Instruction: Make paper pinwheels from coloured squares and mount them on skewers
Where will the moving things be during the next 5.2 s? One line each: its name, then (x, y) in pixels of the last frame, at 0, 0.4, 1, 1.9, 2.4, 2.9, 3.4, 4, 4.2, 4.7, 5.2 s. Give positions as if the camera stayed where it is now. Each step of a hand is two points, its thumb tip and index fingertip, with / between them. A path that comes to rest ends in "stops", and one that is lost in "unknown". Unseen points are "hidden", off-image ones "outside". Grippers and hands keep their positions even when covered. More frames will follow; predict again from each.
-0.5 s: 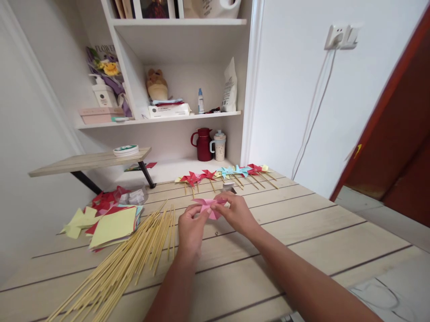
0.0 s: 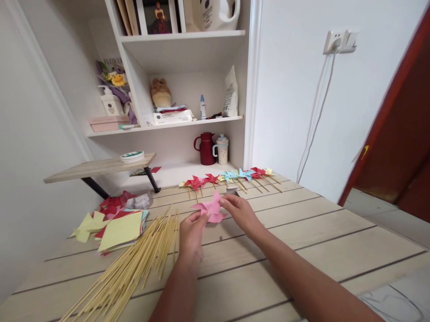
pink paper pinwheel: (213, 208) (199, 208) (197, 206) (196, 207) (207, 208) (211, 206) (210, 207) (210, 208) stops
left hand: (212, 213)/(210, 213) (199, 211)/(195, 210) (198, 210)/(194, 210) (198, 210)/(196, 212) (207, 212)/(206, 215) (209, 211)/(210, 215) (212, 213)/(213, 219) (210, 213)/(211, 213) stops
right hand: (221, 200)/(220, 208) (228, 232)/(225, 230) (226, 241)/(222, 237) (222, 237)/(220, 240) (216, 212)/(217, 214) (214, 213)/(215, 216) (216, 214)/(218, 219) (215, 213)/(217, 216) (214, 212)/(216, 215) (214, 212)/(222, 188) (213, 213)/(214, 213)

